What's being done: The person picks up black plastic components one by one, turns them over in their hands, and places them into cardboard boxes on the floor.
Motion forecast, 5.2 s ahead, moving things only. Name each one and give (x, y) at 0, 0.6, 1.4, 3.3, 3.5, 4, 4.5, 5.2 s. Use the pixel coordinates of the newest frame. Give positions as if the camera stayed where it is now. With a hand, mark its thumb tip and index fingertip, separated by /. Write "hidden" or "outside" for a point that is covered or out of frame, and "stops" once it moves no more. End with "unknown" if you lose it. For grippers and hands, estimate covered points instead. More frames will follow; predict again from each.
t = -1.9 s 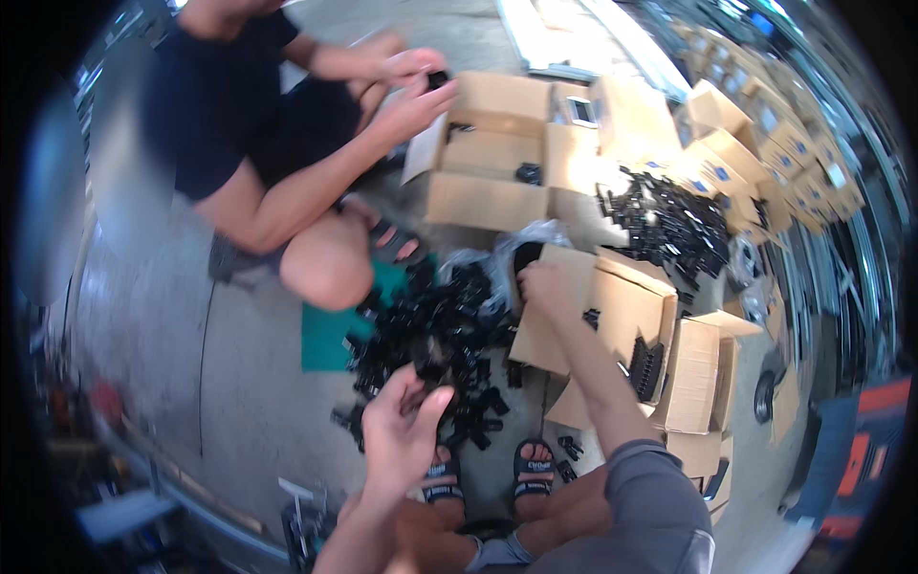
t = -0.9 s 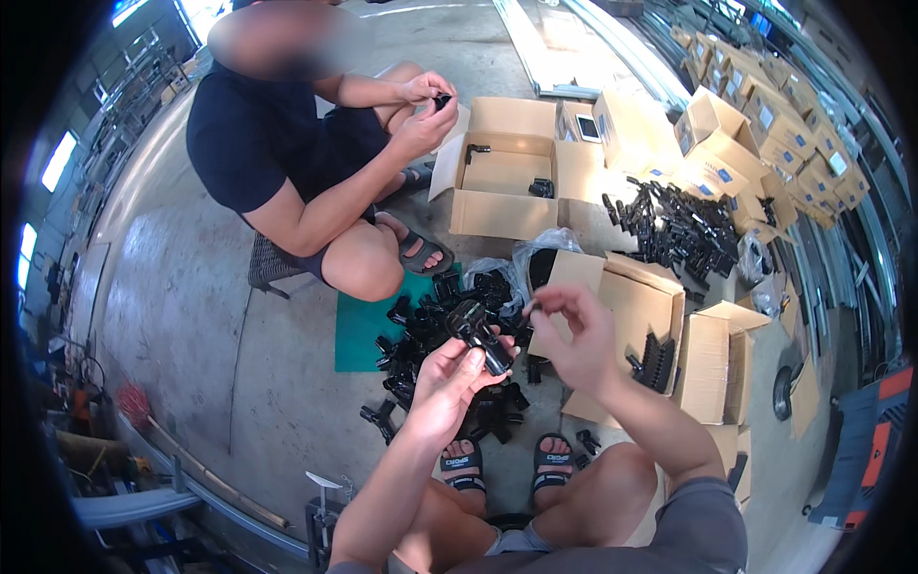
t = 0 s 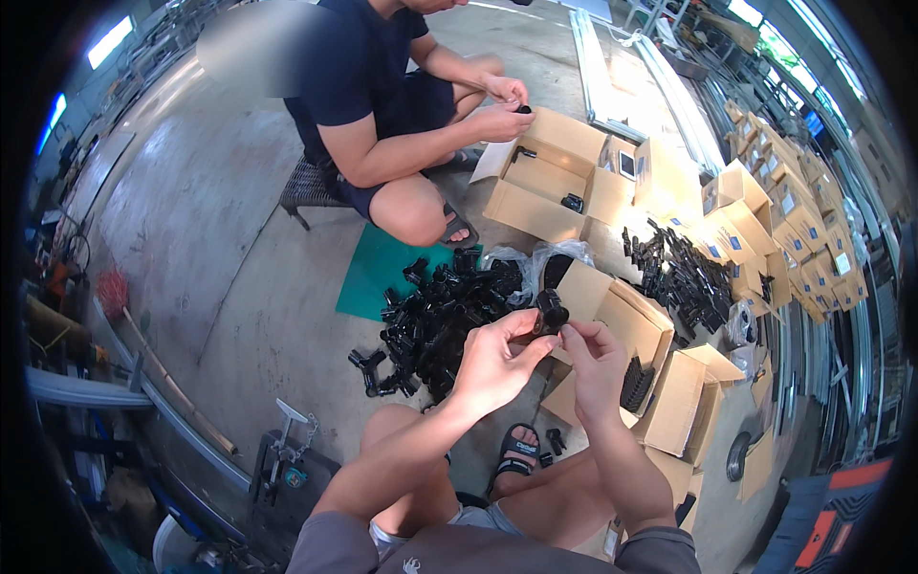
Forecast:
black pipe joint: (549, 313) (539, 324) (468, 285) (507, 270) (522, 282) (547, 311) (553, 310) (555, 321)
left hand: (549, 340)/(548, 322) (526, 325)/(530, 313) (462, 289)/(463, 288) (504, 285)/(499, 284) (521, 296)/(513, 290) (541, 327)/(536, 316) (551, 334)/(540, 318) (558, 348)/(542, 326)
right hand: (566, 332)/(565, 325) (545, 330)/(533, 327) (518, 294)/(520, 295) (544, 290)/(540, 285) (572, 305)/(567, 294) (576, 332)/(575, 318) (577, 331)/(579, 316) (573, 335)/(570, 333)

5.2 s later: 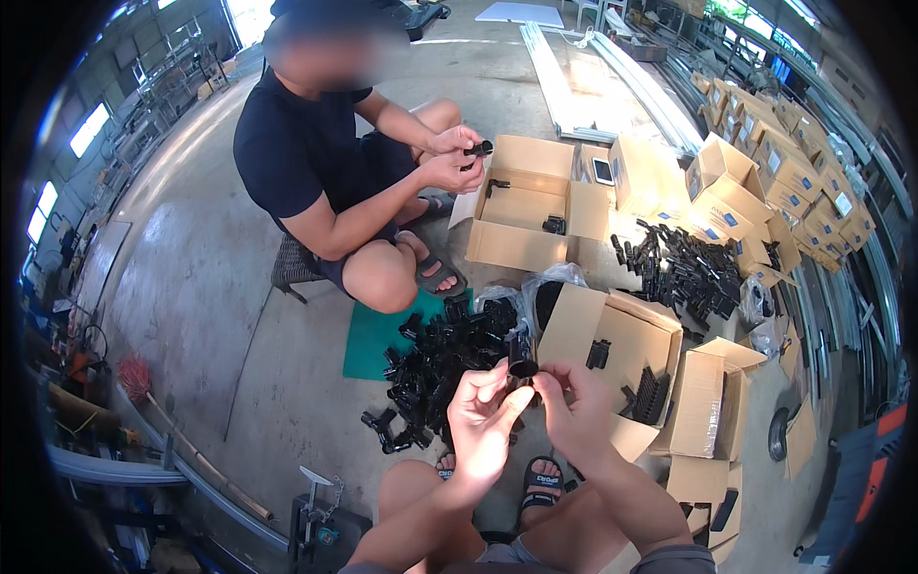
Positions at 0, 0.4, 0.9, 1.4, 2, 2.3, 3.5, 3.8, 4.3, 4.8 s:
black pipe joint: (521, 364) (520, 370) (529, 366) (528, 365) (579, 421) (601, 469) hidden hidden hidden hidden
black two-piece pipe joint: (598, 353) (598, 353) (598, 353) (598, 353) (598, 353) (598, 353) (601, 347) (613, 344) (558, 344) (493, 367)
left hand: (528, 391)/(507, 372) (528, 396)/(510, 378) (532, 394)/(516, 374) (531, 394)/(517, 373) (580, 436)/(571, 408) (557, 431)/(553, 396) (557, 427)/(558, 404) (547, 403)/(541, 376) (523, 354)/(529, 339) (506, 371)/(515, 356)
right hand: (542, 375)/(541, 372) (544, 380)/(543, 371) (546, 385)/(553, 380) (545, 379)/(550, 377) (583, 404)/(575, 398) (596, 462)/(603, 463) (593, 358)/(600, 361) (603, 356)/(606, 358) (545, 352)/(541, 348) (523, 383)/(524, 348)

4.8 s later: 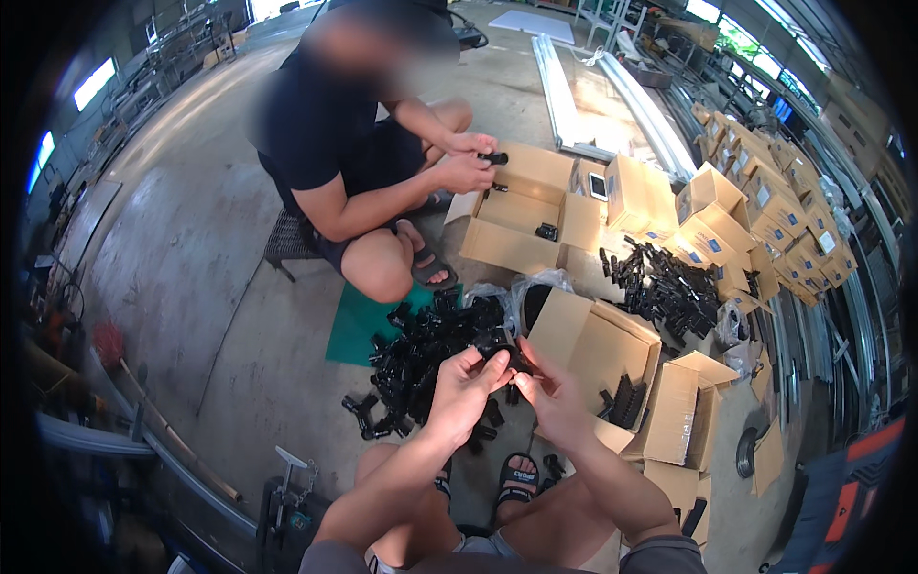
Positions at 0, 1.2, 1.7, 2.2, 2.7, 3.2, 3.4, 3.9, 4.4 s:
black two-piece pipe joint: (503, 350) (511, 350) (534, 374) (510, 365) (483, 329) (471, 313) (474, 315) (475, 313) (503, 352)
small black bolt: hidden hidden hidden hidden hidden hidden hidden (514, 310) (522, 349)
left hand: (506, 360)/(513, 348) (520, 383)/(516, 356) (520, 403)/(524, 380) (505, 402)/(499, 359) (486, 375)/(473, 335) (476, 363)/(464, 325) (478, 356)/(465, 318) (480, 339)/(455, 295) (517, 376)/(498, 320)
right hand: (520, 374)/(521, 342) (524, 386)/(525, 357) (529, 380)/(525, 355) (520, 369)/(519, 334) (536, 314)/(538, 311) (530, 323)/(531, 320) (530, 313)/(532, 307) (524, 315)/(524, 300) (530, 362)/(535, 351)

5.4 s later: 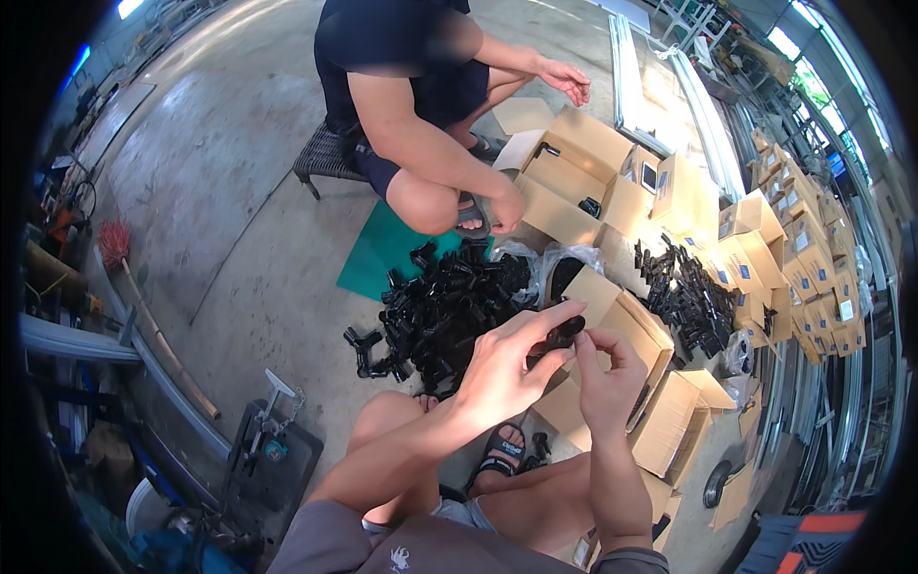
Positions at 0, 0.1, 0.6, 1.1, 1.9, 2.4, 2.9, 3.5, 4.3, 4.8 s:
black two-piece pipe joint: (561, 334) (562, 336) (553, 328) (514, 328) (471, 297) (488, 298) (514, 299) (530, 313) (553, 312) (552, 315)
left hand: (563, 354)/(580, 303) (560, 354)/(578, 305) (552, 350)/(536, 294) (506, 325)/(520, 321) (464, 294)/(472, 294) (477, 293)/(488, 293) (501, 303)/(509, 289) (522, 325)/(527, 306) (542, 331)/(541, 309) (544, 336)/(539, 308)
right hand: (584, 338)/(584, 335) (581, 339)/(581, 336) (562, 333)/(558, 328) (531, 324)/(536, 316) (507, 291)/(506, 285) (516, 285)/(516, 281) (545, 311)/(544, 292) (552, 339)/(554, 322) (570, 340)/(570, 329) (570, 345)/(571, 335)

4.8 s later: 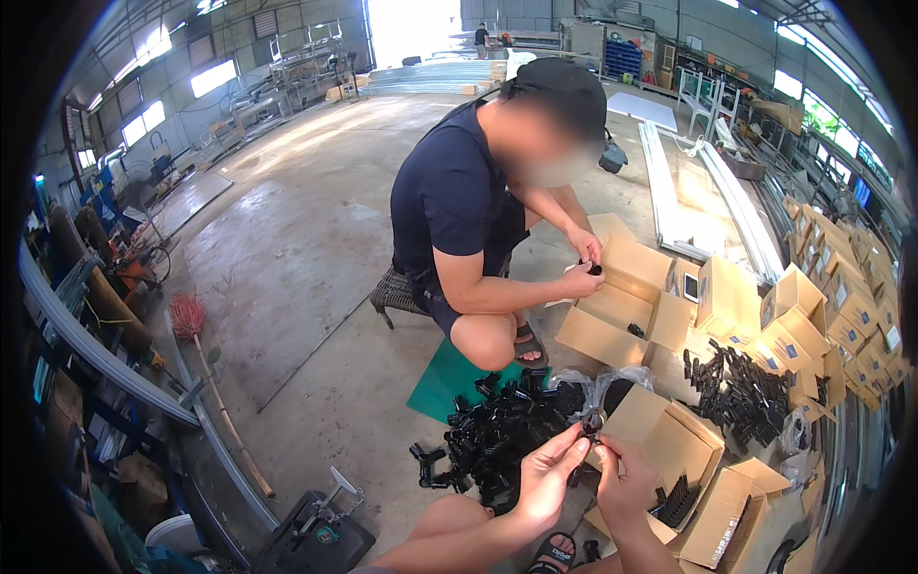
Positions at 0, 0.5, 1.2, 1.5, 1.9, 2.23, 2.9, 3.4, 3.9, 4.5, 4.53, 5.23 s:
black two-piece pipe joint: (591, 426) (597, 429) (589, 429) (589, 433) (586, 438) (587, 453) (591, 446) (597, 464) (615, 453) outside stops
left hand: (584, 444)/(582, 422) (589, 449)/(587, 428) (583, 446)/(584, 424) (582, 448)/(585, 427) (577, 446)/(585, 431) (582, 447)/(598, 444) (597, 481)/(599, 431) (599, 494)/(609, 447) (591, 499)/(615, 449) (572, 504)/(596, 482) (571, 501)/(594, 479) (497, 454)/(514, 433)
right hand: (605, 449)/(606, 441) (604, 450)/(605, 449) (606, 451)/(602, 452) (599, 452)/(603, 439) (622, 442)/(610, 440) (620, 439)/(607, 447) (597, 464)/(610, 462) (603, 474)/(615, 458) (640, 460)/(639, 453) outside outside outside

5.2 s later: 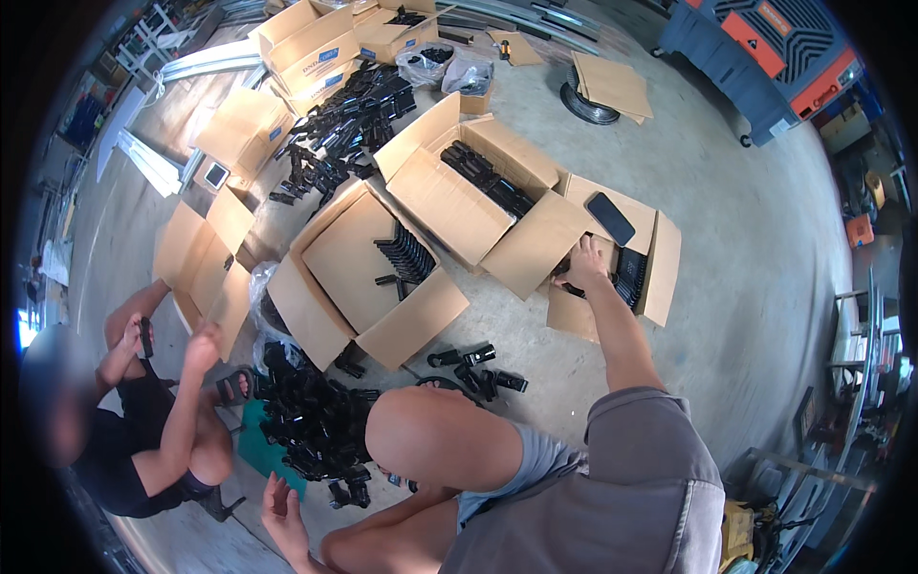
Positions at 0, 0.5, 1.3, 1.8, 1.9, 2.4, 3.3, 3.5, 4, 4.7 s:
stack of black joint halves: (571, 283) (574, 276) (594, 247) (363, 288) (342, 279) (354, 294) (355, 288) (355, 288) hidden hidden
black joint half pair: hidden hidden hidden hidden hidden hidden (379, 291) (373, 296) (252, 376) (248, 424)
left hand: (290, 494)/(273, 474) (294, 493)/(278, 475) (308, 507)/(285, 484) (332, 497)/(306, 473) (331, 496)/(306, 474) (329, 500)/(301, 474) (336, 499)/(306, 472) (336, 498)/(307, 471) (281, 438)/(262, 407) (260, 447)/(231, 429)
right hand: (559, 284)/(577, 237) (563, 283)/(572, 245) (599, 249)/(598, 238) (370, 300)/(362, 286) (356, 300)/(347, 290) (367, 316)/(352, 282) (373, 291)/(374, 285) (363, 284)/(365, 292) (241, 361)/(238, 363) (246, 405)/(229, 384)

